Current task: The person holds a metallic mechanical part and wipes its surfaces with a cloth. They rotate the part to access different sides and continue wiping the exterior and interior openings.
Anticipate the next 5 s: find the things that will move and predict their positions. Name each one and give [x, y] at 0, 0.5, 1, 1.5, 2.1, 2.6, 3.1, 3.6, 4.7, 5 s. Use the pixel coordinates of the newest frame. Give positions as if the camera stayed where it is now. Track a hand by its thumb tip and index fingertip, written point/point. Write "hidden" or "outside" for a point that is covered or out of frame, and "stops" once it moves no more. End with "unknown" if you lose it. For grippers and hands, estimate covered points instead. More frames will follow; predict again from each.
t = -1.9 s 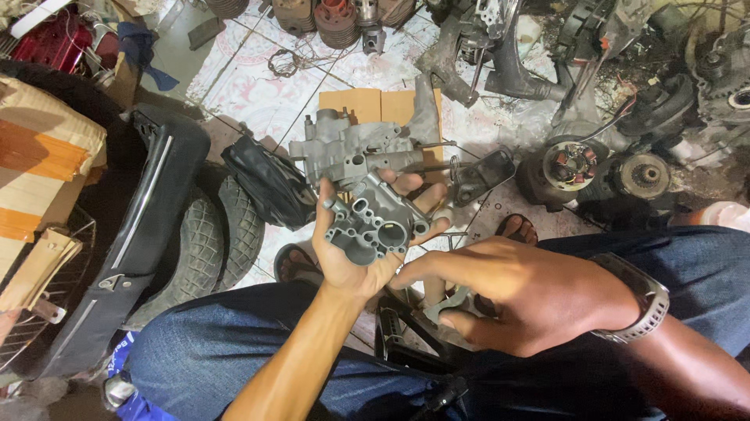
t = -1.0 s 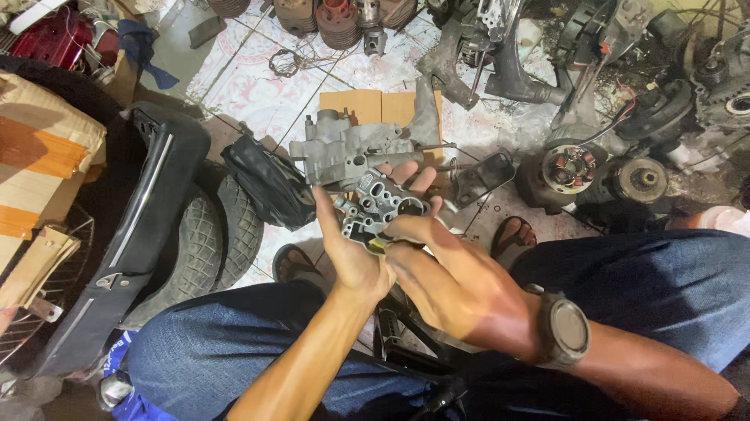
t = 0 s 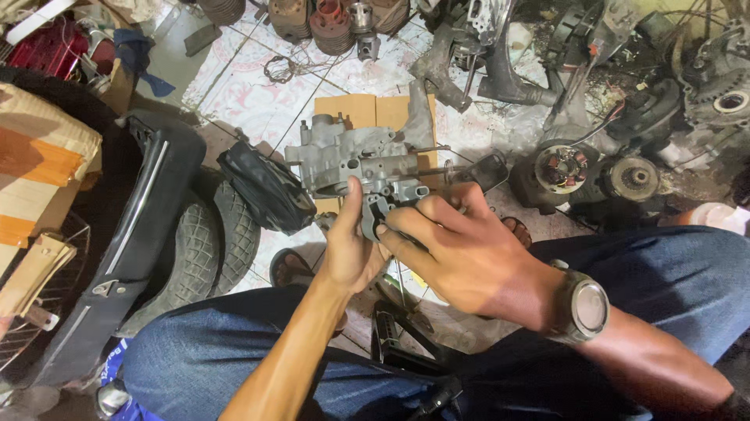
gray metal carburetor body: [387, 208] [396, 228] [406, 225] [404, 228] [374, 209] [360, 219] [351, 229] [358, 231] [367, 229] [364, 224]
small gray-yellow abrasive cloth: [381, 229] [395, 225] [426, 188] [414, 198] [408, 208] [395, 247] [390, 259] [390, 250] [382, 246] [387, 237]
left hand: [354, 184]/[419, 183] [381, 199]/[422, 215] [380, 193]/[431, 218] [377, 193]/[427, 219] [337, 213]/[372, 174] [329, 240]/[347, 179] [341, 268]/[327, 197] [356, 276]/[336, 206] [369, 272]/[345, 206] [365, 262]/[338, 201]
right hand: [414, 255]/[389, 235] [421, 250]/[402, 234] [455, 210]/[441, 205] [437, 223]/[436, 218] [425, 227]/[429, 219] [406, 264]/[415, 241] [406, 282]/[406, 264] [405, 271]/[399, 257] [395, 267]/[397, 258] [412, 258]/[404, 260]

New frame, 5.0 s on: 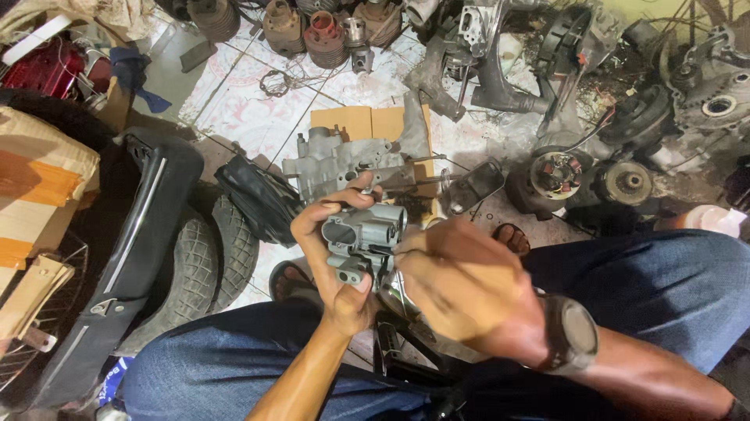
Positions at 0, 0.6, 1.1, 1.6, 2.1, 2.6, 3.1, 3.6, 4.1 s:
left hand: [366, 279]/[337, 219] [367, 281]/[338, 220] [371, 287]/[342, 222] [372, 283]/[339, 222] [374, 285]/[339, 223] [375, 280]/[341, 219] [380, 281]/[342, 219] [382, 284]/[346, 223] [376, 283]/[338, 219]
right hand: [412, 273]/[404, 275] [402, 267]/[405, 274] [400, 276]/[400, 275] [400, 272]/[403, 278] [409, 275]/[412, 276] [398, 277]/[401, 275] [411, 270]/[414, 267] [401, 275]/[413, 276] [408, 268]/[421, 273]

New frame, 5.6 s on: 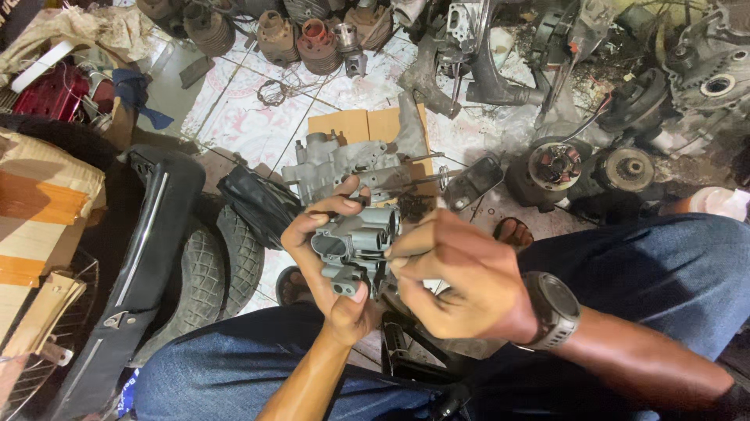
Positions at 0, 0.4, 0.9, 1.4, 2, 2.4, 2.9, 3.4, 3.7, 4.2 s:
gray metal carburetor body: [354, 247] [352, 251] [350, 251] [345, 252] [347, 247] [349, 239] [355, 238] stops
small gray-yellow abrasive cloth: [382, 258] [381, 261] [373, 273] [414, 239] [371, 258] [368, 247] [366, 235] [375, 235] [372, 230] [378, 229]
left hand: [365, 290]/[325, 231] [362, 294]/[324, 236] [361, 298]/[320, 239] [319, 288]/[317, 219] [331, 282]/[318, 215] [342, 275]/[320, 211] [359, 271]/[331, 212] [351, 269]/[331, 210] [360, 272]/[333, 208] [356, 274]/[328, 212]
right hand: [394, 276]/[403, 280] [394, 277]/[403, 285] [377, 292]/[392, 291] [437, 252]/[456, 253] [391, 282]/[391, 276] [382, 272]/[380, 265] [382, 259]/[380, 253] [389, 243]/[397, 256] [390, 241]/[393, 244] [400, 240]/[400, 246]

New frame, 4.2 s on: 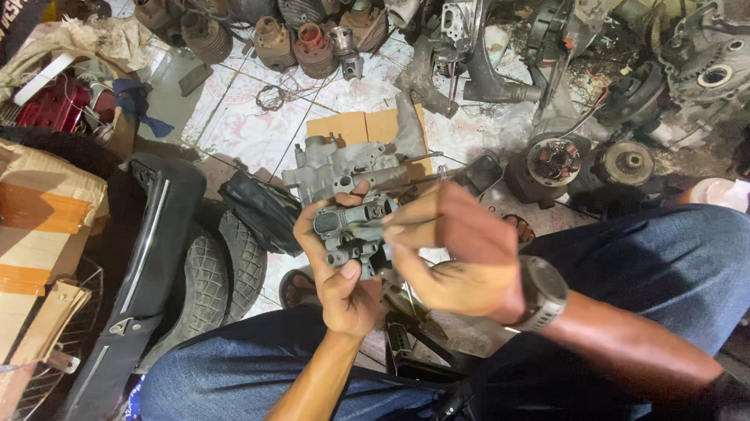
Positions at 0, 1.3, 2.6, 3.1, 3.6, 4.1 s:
gray metal carburetor body: [352, 234] [368, 227] [382, 226] [383, 228] [383, 229] [391, 231]
small gray-yellow abrasive cloth: [374, 228] [385, 221] [438, 184] [446, 177] [414, 214] [450, 191]
left hand: [354, 273]/[325, 214] [383, 260]/[341, 210] [396, 257]/[352, 210] [382, 258]/[344, 209] [386, 262]/[350, 208] [401, 265]/[356, 213]
right hand: [396, 239]/[396, 244] [414, 248]/[424, 249] [452, 214]/[450, 201] [468, 195]/[460, 184] [437, 225]/[424, 221] [467, 222]/[458, 207]

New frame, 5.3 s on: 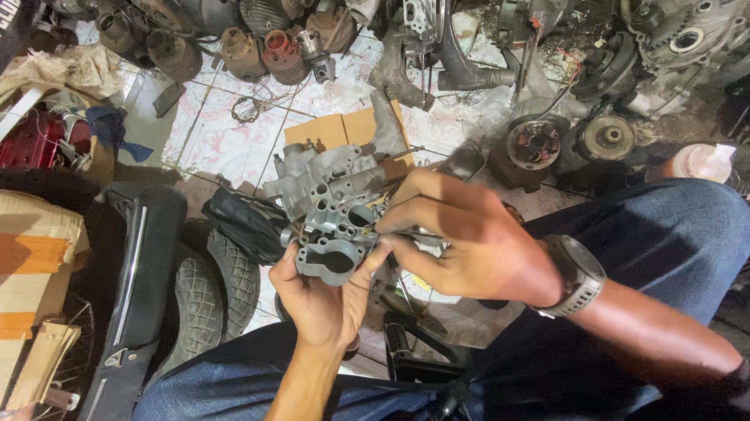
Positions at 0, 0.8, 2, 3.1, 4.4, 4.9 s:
small gray-yellow abrasive cloth: [387, 235] [392, 238] [389, 230] [381, 223] [385, 187] [389, 194]
left hand: [294, 249]/[332, 217] [295, 244]/[340, 220] [292, 249]/[322, 216] [294, 260]/[309, 213] [276, 241]/[319, 204] [275, 241]/[324, 204]
right hand: [382, 248]/[387, 233] [384, 242]/[397, 241] [386, 237]/[386, 229] [376, 233]/[385, 230] [391, 202]/[387, 209] [389, 212]/[380, 206]

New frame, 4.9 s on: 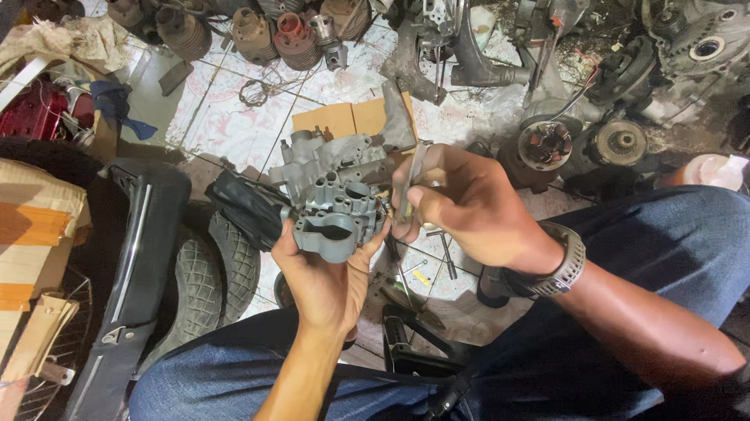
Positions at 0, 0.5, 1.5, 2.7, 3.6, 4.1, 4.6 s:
small gray-yellow abrasive cloth: [411, 181] [405, 207] [396, 210] [382, 209] [387, 213] [388, 215] [385, 197]
left hand: [288, 224]/[339, 190] [288, 223]/[335, 193] [290, 224]/[335, 191] [296, 227]/[339, 199] [318, 244]/[312, 200] [324, 249]/[311, 204] [305, 241]/[308, 200]
right hand: [411, 200]/[400, 194] [402, 219]/[405, 211] [394, 227]/[416, 219] [385, 227]/[384, 221] [386, 218]/[390, 217] [387, 219]/[396, 223] [394, 197]/[404, 192]

